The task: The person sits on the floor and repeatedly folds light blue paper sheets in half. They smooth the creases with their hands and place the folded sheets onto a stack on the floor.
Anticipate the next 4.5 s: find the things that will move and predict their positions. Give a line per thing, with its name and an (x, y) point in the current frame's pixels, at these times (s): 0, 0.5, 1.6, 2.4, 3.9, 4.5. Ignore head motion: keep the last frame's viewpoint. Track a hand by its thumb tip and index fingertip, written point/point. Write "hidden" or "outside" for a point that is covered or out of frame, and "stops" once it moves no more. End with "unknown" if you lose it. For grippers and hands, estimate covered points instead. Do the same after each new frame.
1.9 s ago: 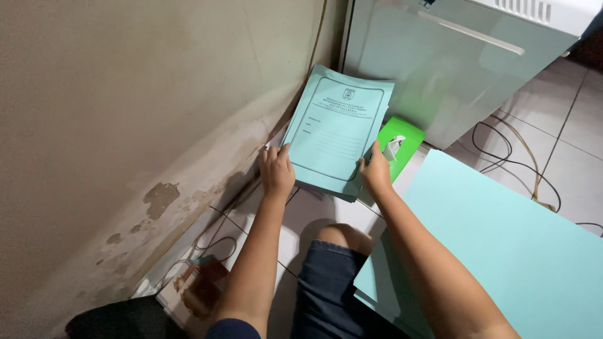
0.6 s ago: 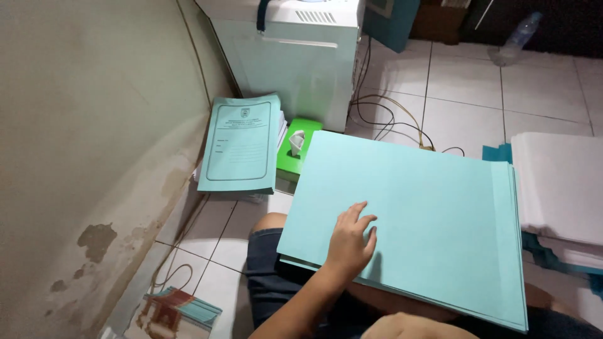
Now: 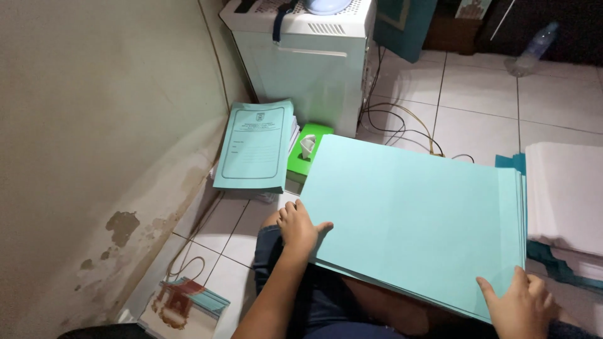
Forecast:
light blue paper sheet: (410, 218) (409, 218) (399, 222) (382, 212) (405, 219) (399, 219)
left hand: (332, 223)/(297, 202) (334, 222)/(298, 194) (306, 204)/(311, 192) (277, 197)/(281, 205) (310, 216)/(297, 198) (308, 216)/(301, 196)
right hand: (478, 283)/(515, 273) (481, 280)/(513, 270) (492, 265)/(528, 257) (479, 248)/(507, 236) (515, 268)/(519, 248) (497, 266)/(511, 249)

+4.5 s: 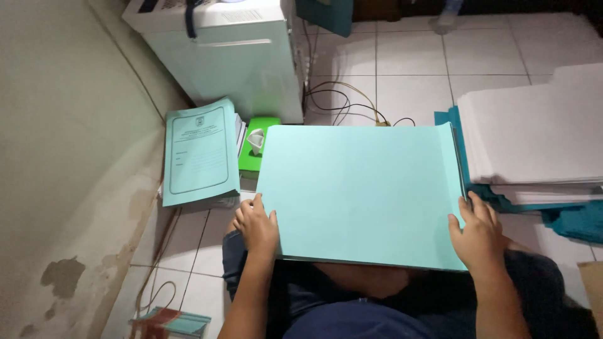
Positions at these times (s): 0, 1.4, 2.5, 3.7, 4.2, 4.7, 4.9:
light blue paper sheet: (358, 195) (327, 199) (329, 199) (331, 199) (329, 196) (352, 198) (388, 199)
left hand: (271, 213)/(259, 195) (407, 183)/(407, 161) (404, 177)/(400, 154) (406, 179)/(400, 153) (406, 178)/(400, 154) (407, 203)/(413, 188) (377, 213)/(385, 212)
right hand: (452, 217)/(461, 198) (432, 240)/(416, 217) (405, 165)/(405, 147) (404, 151)/(404, 132) (432, 245)/(427, 229) (458, 224)/(464, 214) (513, 213)/(513, 202)

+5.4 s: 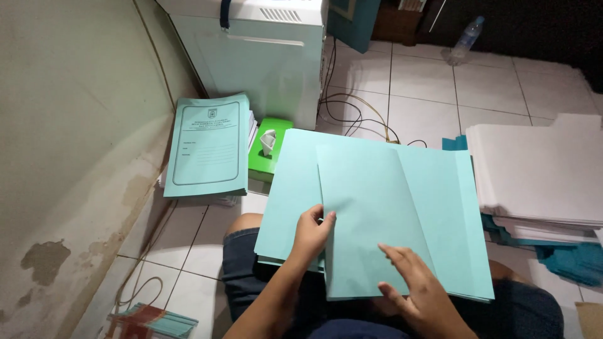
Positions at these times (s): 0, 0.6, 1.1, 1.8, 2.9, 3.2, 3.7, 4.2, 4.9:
light blue paper sheet: (349, 212) (336, 208) (336, 209) (332, 208) (337, 210) (334, 212) (333, 208) (335, 208) (339, 209)
left hand: (332, 213)/(318, 224) (327, 212)/(321, 188) (371, 179)/(359, 157) (362, 173)/(352, 154) (322, 231)/(309, 209) (322, 240)/(307, 214) (315, 239)/(301, 213) (331, 227)/(314, 206) (355, 204)/(342, 176)
right hand: (379, 280)/(377, 244) (392, 256)/(398, 228) (387, 221)/(393, 198) (379, 227)/(388, 206) (383, 227)/(392, 204) (330, 224)/(328, 197) (309, 171)/(313, 149) (376, 204)/(390, 185) (386, 191)/(393, 169)

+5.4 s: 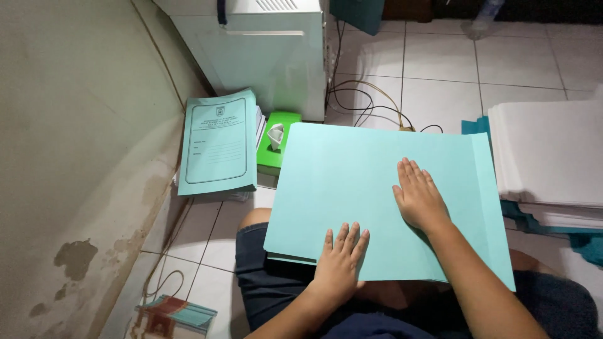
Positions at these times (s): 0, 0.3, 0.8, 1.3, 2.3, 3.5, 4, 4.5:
light blue paper sheet: (349, 202) (344, 201) (350, 200) (393, 203) (242, 133) (219, 139) stops
light blue paper sheet: (466, 198) (466, 198) (466, 198) (466, 198) (466, 198) (466, 198) (466, 198) (383, 197)
left hand: (365, 283)/(366, 232) (364, 282)/(366, 232) (363, 278)/(371, 236) (373, 265)/(395, 251) (185, 186)/(183, 183) (201, 191)/(173, 173) (387, 224)/(390, 219) (472, 209)/(495, 195)
right hand: (396, 188)/(401, 163) (405, 238)/(410, 208) (397, 157)/(393, 144) (420, 227)/(391, 227) (273, 151)/(276, 148) (236, 141)/(258, 130) (452, 228)/(455, 213) (476, 253)/(496, 231)

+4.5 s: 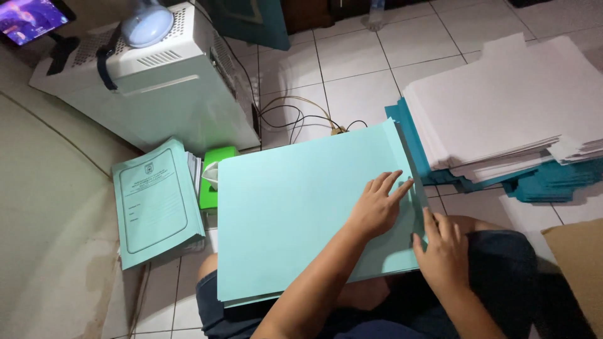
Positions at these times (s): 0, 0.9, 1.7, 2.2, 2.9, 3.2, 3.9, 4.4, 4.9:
light blue paper sheet: (316, 212) (299, 217) (298, 216) (306, 216) (304, 215) (307, 219) (301, 214) stops
left hand: (396, 198)/(409, 180) (389, 192)/(385, 168) (372, 185)/(365, 161) (372, 186)/(363, 161) (364, 184)/(362, 160) (360, 182)/(361, 160) (370, 182)/(360, 158) stops
right hand: (415, 237)/(424, 211) (403, 249)/(400, 219) (382, 212)/(380, 187) (376, 173)/(371, 152) (388, 211)/(381, 186) (366, 153)/(361, 134) (392, 235)/(387, 206) (378, 209)/(376, 182) (399, 240)/(408, 218)

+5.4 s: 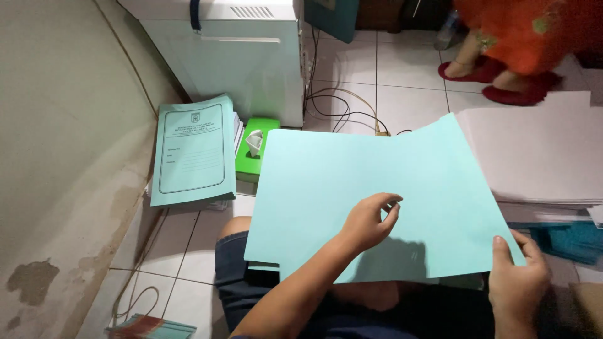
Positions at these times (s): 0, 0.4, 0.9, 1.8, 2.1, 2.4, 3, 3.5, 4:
light blue paper sheet: (382, 202) (338, 207) (323, 206) stops
left hand: (396, 207)/(402, 202) (354, 196)/(341, 211) (300, 204)/(291, 191) (376, 180)/(376, 159) (368, 177)/(367, 157) (367, 177)/(365, 156) (381, 169)/(380, 150) (319, 163)/(307, 147) (317, 218)/(302, 197)
right hand: (499, 241)/(505, 233) (376, 276)/(370, 260) (378, 264)/(387, 231) (384, 234)/(385, 206) (372, 170)/(374, 150) (373, 175)/(375, 156) (387, 241)/(387, 212) stops

